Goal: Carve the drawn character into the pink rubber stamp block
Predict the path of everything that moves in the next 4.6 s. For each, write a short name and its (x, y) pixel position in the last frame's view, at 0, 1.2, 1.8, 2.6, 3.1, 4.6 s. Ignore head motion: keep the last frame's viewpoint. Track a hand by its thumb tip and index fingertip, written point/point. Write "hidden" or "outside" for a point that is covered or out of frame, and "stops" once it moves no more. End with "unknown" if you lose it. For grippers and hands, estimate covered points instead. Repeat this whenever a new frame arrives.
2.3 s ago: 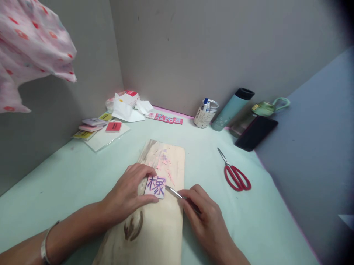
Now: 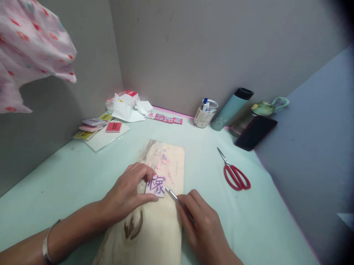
pink rubber stamp block with purple character: (156, 185) (156, 185) (156, 185) (156, 187) (156, 176) (153, 186)
silver craft knife: (180, 203) (180, 204) (179, 201) (182, 186) (185, 186) (182, 202)
left hand: (154, 192)/(151, 181) (154, 192)/(146, 185) (154, 192)/(146, 186) (154, 194)/(147, 185) (148, 182)/(161, 177) (154, 194)/(159, 178)
right hand: (183, 205)/(178, 211) (183, 203)/(176, 209) (183, 201)/(176, 207) (185, 188)/(180, 191) (186, 188)/(182, 191) (183, 203)/(173, 196)

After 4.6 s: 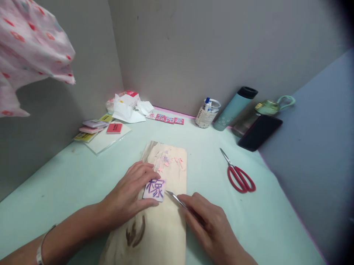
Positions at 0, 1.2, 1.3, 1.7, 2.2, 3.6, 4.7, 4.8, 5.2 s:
pink rubber stamp block with purple character: (154, 190) (155, 190) (155, 191) (155, 190) (156, 190) (156, 191) (160, 201) stops
silver craft knife: (185, 207) (178, 205) (178, 206) (176, 204) (176, 204) (174, 199) (183, 187) (181, 187) (179, 188)
left hand: (156, 197)/(161, 181) (156, 199)/(153, 185) (156, 199)/(153, 185) (156, 198)/(152, 185) (156, 198)/(151, 186) (157, 198)/(151, 188) (160, 209)/(161, 193) (160, 209)/(162, 195) (160, 207)/(164, 194)
right hand: (186, 207)/(175, 200) (181, 207)/(170, 196) (180, 207)/(170, 196) (180, 204)/(170, 195) (180, 204)/(171, 194) (180, 199)/(170, 193) (170, 194)/(172, 186) (168, 198)/(171, 193) (173, 196)/(172, 197)

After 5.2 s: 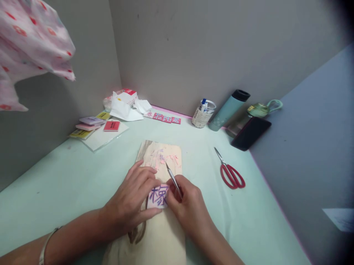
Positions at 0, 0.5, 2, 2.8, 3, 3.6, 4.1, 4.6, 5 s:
pink rubber stamp block with purple character: (158, 197) (158, 195) (158, 204) (142, 169) (153, 185) (160, 192) stops
silver craft knife: (176, 184) (191, 174) (190, 186) (161, 189) (177, 167) (215, 194) (189, 225) (177, 230) (167, 232)
left hand: (157, 202)/(162, 189) (158, 202)/(160, 186) (159, 214)/(161, 194) (144, 178)/(138, 160) (154, 197)/(153, 173) (155, 212)/(161, 183) (149, 198)/(160, 180) (147, 194)/(160, 182) (141, 194)/(165, 181)
right hand: (170, 191)/(169, 192) (181, 172)/(177, 170) (182, 171)/(175, 173) (151, 171)/(150, 177) (167, 155)/(165, 152) (189, 181)/(185, 176) (165, 207)/(163, 213) (163, 212)/(158, 217) (159, 214)/(154, 222)

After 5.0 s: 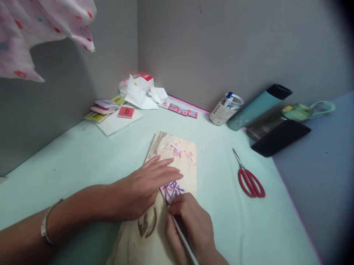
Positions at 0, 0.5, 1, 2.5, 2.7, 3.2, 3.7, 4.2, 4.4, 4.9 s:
pink rubber stamp block with purple character: (172, 190) (167, 181) (163, 181) stops
silver craft knife: (182, 236) (183, 235) (185, 232) (214, 216) (208, 210) (207, 231) (201, 230) (194, 230) (188, 231) (180, 232)
left hand: (154, 188)/(181, 179) (159, 188)/(174, 171) (159, 189)/(171, 172) (160, 191)/(170, 170) (161, 194)/(170, 170) (167, 197)/(170, 170) (166, 194)/(171, 170) (167, 194)/(171, 169) (166, 194)/(171, 170) (163, 190)/(170, 172)
right hand: (173, 213)/(168, 221) (176, 209)/(171, 220) (176, 210)/(170, 215) (189, 197)/(187, 197) (194, 204)/(188, 192) (182, 206)/(182, 212) (180, 204)/(178, 211) (179, 206)/(176, 213) (178, 207)/(173, 216) (176, 208)/(169, 221)

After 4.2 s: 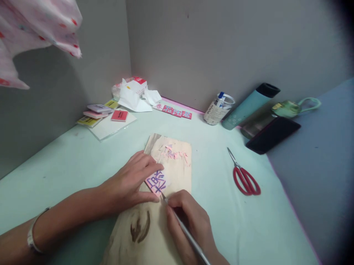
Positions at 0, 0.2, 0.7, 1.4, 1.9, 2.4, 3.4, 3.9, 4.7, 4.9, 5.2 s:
silver craft knife: (186, 232) (181, 233) (173, 234) (164, 204) (166, 204) (201, 226) (194, 201) (186, 206) (184, 205) (184, 206) (184, 208)
left hand: (161, 197)/(164, 171) (160, 196)/(164, 172) (157, 193)/(164, 173) (155, 191)/(164, 173) (155, 191)/(164, 175) (152, 192)/(165, 174) (154, 192)/(164, 175) (158, 197)/(165, 168) stops
right hand: (172, 208)/(169, 216) (171, 209)/(166, 218) (169, 210)/(162, 224) (166, 220)/(158, 229) (170, 218)/(160, 225) (184, 209)/(176, 204) (195, 217)/(186, 190) (189, 209)/(178, 205) (191, 208)/(180, 212) (190, 209)/(178, 214) (189, 208)/(178, 215)

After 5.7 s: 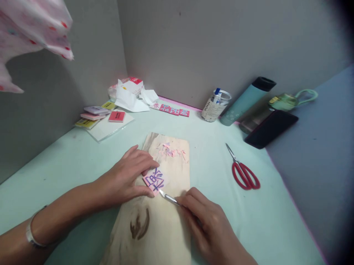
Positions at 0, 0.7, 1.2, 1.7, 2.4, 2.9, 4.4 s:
pink rubber stamp block with purple character: (154, 181) (151, 182) (151, 182) (152, 183) (154, 187) (155, 190) (154, 187)
silver craft knife: (180, 205) (177, 207) (178, 209) (180, 207) (177, 202) (176, 202) (212, 205)
left hand: (156, 195)/(158, 169) (154, 195)/(152, 171) (155, 195)/(145, 175) (158, 197)/(144, 175) (159, 181)/(163, 184) (157, 180)/(159, 189) (149, 195)/(170, 171)
right hand: (186, 206)/(176, 215) (185, 211)/(174, 217) (182, 209)/(174, 219) (183, 208)/(171, 207) (185, 208)/(176, 210) (186, 209)/(176, 214) (202, 196)/(203, 190)

